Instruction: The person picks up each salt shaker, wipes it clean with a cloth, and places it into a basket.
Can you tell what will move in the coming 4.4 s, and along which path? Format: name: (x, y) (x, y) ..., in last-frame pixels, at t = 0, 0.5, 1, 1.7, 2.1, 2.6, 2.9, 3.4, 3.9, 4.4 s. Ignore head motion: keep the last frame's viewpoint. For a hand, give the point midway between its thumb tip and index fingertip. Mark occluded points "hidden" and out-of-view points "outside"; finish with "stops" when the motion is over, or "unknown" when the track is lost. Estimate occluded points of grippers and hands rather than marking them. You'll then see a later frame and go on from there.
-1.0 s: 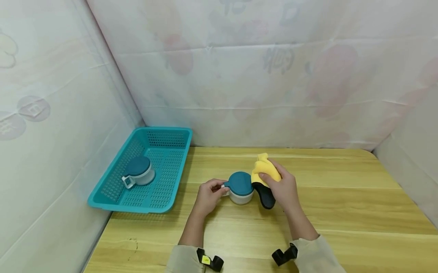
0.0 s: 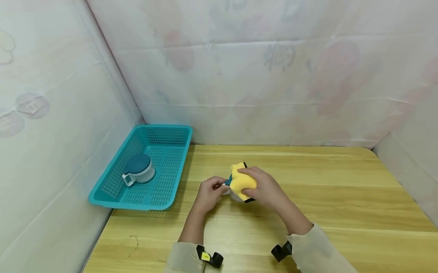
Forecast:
yellow and black cloth: (242, 183) (262, 185) (278, 197) (261, 187) (261, 190) (264, 194) (261, 199) (253, 198) (253, 199) (259, 201)
right hand: (247, 182) (267, 178) (280, 191) (262, 180) (263, 183) (269, 183) (265, 190) (258, 197) (258, 196) (261, 195)

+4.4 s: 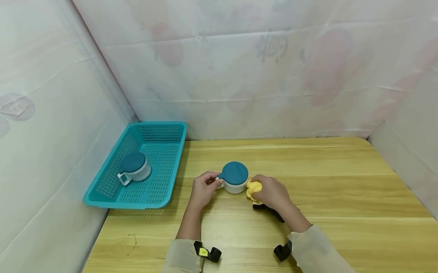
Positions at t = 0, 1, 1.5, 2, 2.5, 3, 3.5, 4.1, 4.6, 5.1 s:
yellow and black cloth: (257, 195) (244, 205) (260, 192) (256, 194) (245, 203) (247, 202) (256, 194) (251, 196) (244, 196) (235, 197)
right hand: (259, 189) (246, 199) (262, 182) (258, 185) (248, 196) (249, 192) (259, 184) (254, 186) (247, 186) (237, 186)

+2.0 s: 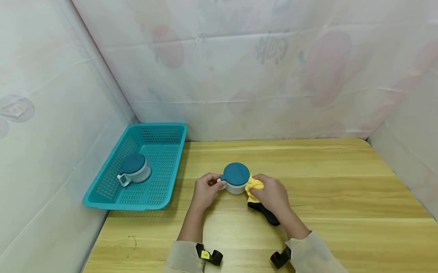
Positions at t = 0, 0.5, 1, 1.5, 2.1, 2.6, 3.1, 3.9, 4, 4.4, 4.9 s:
white salt shaker with teal lid: (236, 178) (236, 177) (235, 177) (237, 179) (235, 176) (233, 172) (233, 170) stops
yellow and black cloth: (256, 195) (245, 204) (247, 203) (256, 195) (251, 197) (244, 197) (235, 198) (248, 193) (246, 194) (242, 198) (233, 198)
right hand: (258, 186) (248, 197) (249, 193) (259, 185) (254, 187) (247, 187) (237, 187) (252, 180) (250, 182) (245, 186) (237, 193)

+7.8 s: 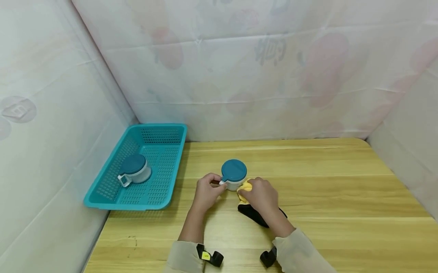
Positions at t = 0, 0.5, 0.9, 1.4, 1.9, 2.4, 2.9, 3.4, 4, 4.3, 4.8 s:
yellow and black cloth: (246, 199) (249, 195) (248, 196) (250, 195) (249, 197) (249, 197) (249, 196) (248, 197) (253, 195) stops

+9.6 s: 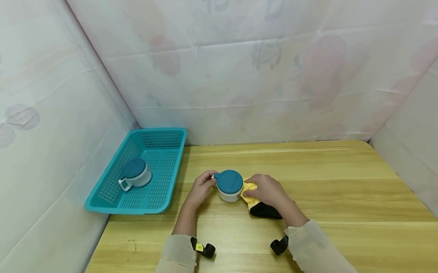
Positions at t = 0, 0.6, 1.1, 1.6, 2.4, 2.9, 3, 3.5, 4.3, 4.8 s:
yellow and black cloth: (253, 199) (254, 198) (256, 196) (255, 196) (257, 191) (262, 184) (263, 183) (254, 186) (261, 196) (260, 186)
right hand: (250, 190) (251, 190) (253, 187) (252, 187) (251, 186) (259, 172) (260, 169) (251, 176) (258, 182) (259, 172)

